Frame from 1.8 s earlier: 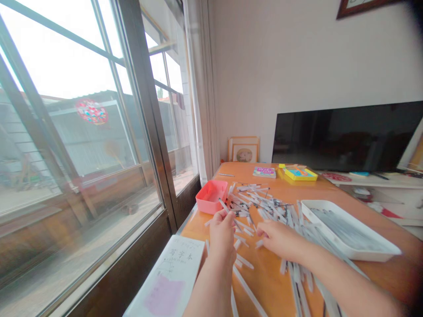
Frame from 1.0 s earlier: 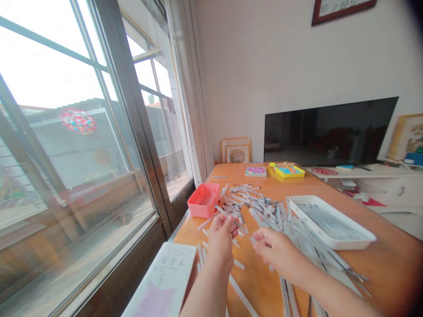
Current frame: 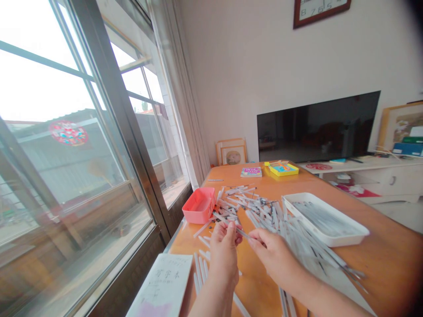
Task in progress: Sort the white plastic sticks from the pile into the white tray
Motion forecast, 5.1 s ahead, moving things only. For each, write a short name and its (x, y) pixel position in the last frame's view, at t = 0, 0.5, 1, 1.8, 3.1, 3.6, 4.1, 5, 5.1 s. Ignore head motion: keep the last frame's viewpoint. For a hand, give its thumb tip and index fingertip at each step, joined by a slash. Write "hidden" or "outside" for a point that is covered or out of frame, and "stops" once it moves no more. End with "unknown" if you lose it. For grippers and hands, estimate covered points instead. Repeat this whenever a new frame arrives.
translucent white pen barrel: (241, 232) (243, 233) (243, 232) (294, 213) hidden hidden hidden hidden hidden
left hand: (236, 222)/(235, 228) (236, 223)/(235, 229) (234, 222)/(234, 229) (239, 223)/(238, 227) (214, 218)/(213, 221) (211, 220)/(210, 222) (212, 220)/(211, 221) (216, 221)/(215, 223) (221, 221)/(220, 223)
right hand: (251, 240)/(247, 244) (252, 239)/(251, 247) (251, 238)/(247, 243) (289, 216)/(290, 221) (290, 218)/(290, 223) (265, 227)/(264, 228) (261, 223)/(262, 225) (254, 222)/(257, 225) unknown

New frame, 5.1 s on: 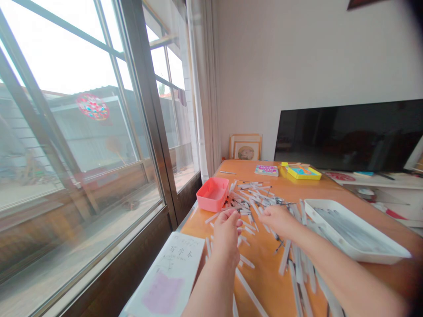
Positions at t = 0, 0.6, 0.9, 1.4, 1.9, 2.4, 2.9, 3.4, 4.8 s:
translucent white pen barrel: (259, 212) (232, 208) (229, 207) (229, 207) (229, 208) (241, 211) (266, 218) (271, 221) (228, 207)
thin pen ink refill: hidden hidden hidden hidden hidden (274, 207) (298, 187) (290, 197) hidden
left hand: (240, 211)/(238, 213) (237, 208)/(239, 215) (234, 207)/(236, 214) (233, 207)/(234, 213) (237, 213)/(235, 211) (250, 219)/(248, 216) (269, 229)/(272, 228) (276, 232)/(275, 231) (235, 212)/(235, 209)

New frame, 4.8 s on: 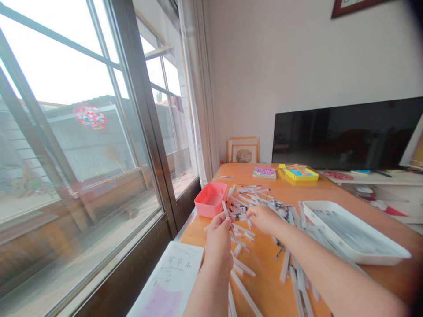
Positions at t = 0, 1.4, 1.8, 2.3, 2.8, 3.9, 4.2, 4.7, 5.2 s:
translucent white pen barrel: (226, 213) (226, 213) (229, 213) (267, 225) (280, 231) (280, 234) (281, 235) stops
left hand: (233, 218)/(233, 215) (234, 219)/(234, 216) (238, 218)/(236, 216) (272, 237)/(272, 234) (284, 242)/(284, 242) (282, 244)/(286, 247) (282, 244)/(285, 246) (281, 248)/(287, 249) (282, 248)/(287, 249)
right hand: (252, 219)/(248, 219) (241, 219)/(240, 221) (243, 218)/(243, 219) (294, 218)/(289, 215) (293, 221)/(290, 221) (293, 227)/(289, 229) (291, 227)/(289, 230) (284, 220)/(298, 234) (287, 219)/(300, 233)

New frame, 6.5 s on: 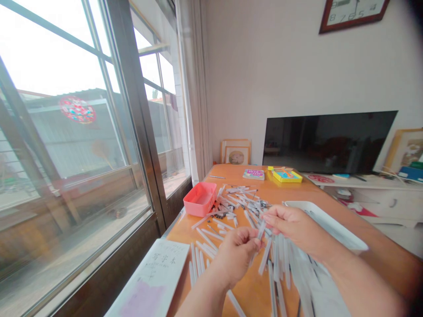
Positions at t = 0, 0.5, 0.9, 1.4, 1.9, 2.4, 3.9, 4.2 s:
translucent white pen barrel: (261, 231) (261, 231) (260, 229) (256, 229) (256, 233) (206, 206) (209, 211) (210, 211)
left hand: (265, 243)/(266, 246) (267, 244)/(266, 246) (263, 238)/(265, 245) (261, 239)/(257, 245) (261, 242)/(259, 251) (213, 208)/(215, 213) (219, 210)/(216, 216) (220, 210)/(218, 217)
right hand: (266, 216)/(268, 226) (264, 214)/(264, 225) (262, 213)/(265, 224) (259, 213)/(262, 225) (255, 215)/(260, 230) (252, 228)/(253, 235) (250, 238)/(251, 237) (248, 235)/(247, 236)

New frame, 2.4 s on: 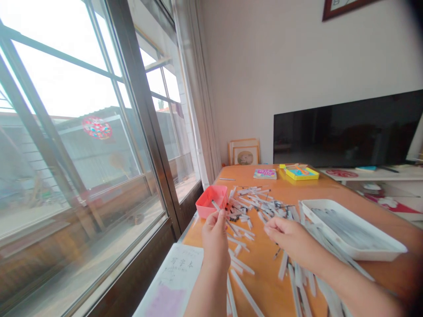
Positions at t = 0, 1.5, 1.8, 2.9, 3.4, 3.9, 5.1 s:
translucent white pen barrel: (217, 209) (221, 214) (222, 214) (245, 223) (248, 224) (248, 223) (344, 215)
small translucent pen cap: hidden (263, 240) (260, 238) (261, 231) (263, 231) (263, 230) hidden
left hand: (225, 211)/(227, 215) (231, 212)/(229, 218) (232, 212)/(230, 219) (246, 217)/(246, 225) (248, 218)/(249, 224) (246, 217)/(247, 223) (244, 216)/(242, 219)
right hand: (267, 229)/(269, 237) (265, 239)/(267, 239) (263, 237)/(263, 238) (267, 231)/(266, 235) (268, 230)/(267, 234) (269, 227)/(266, 230) (341, 216)/(344, 226)

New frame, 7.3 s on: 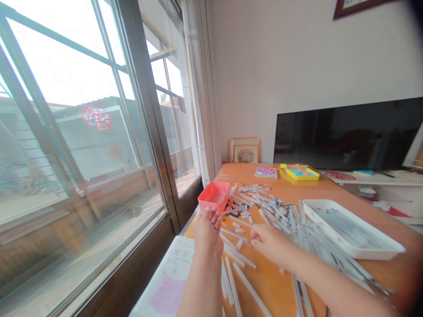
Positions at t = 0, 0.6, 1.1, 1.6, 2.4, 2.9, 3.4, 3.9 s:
translucent white pen barrel: (215, 217) (223, 214) (228, 216) (228, 216) (254, 224) (235, 218) (236, 219) (238, 220)
left hand: (211, 208)/(210, 209) (219, 209)/(216, 211) (222, 207)/(222, 213) (222, 207)/(222, 215) (251, 216)/(252, 218) (235, 212)/(238, 214) (233, 212)/(234, 214) (238, 212)/(238, 214)
right hand: (257, 241)/(255, 241) (252, 230)/(253, 234) (251, 240)/(250, 241) (248, 246)/(249, 243) (269, 238)/(271, 239) (293, 234)/(289, 238) (292, 238)/(293, 245) (294, 237)/(295, 243)

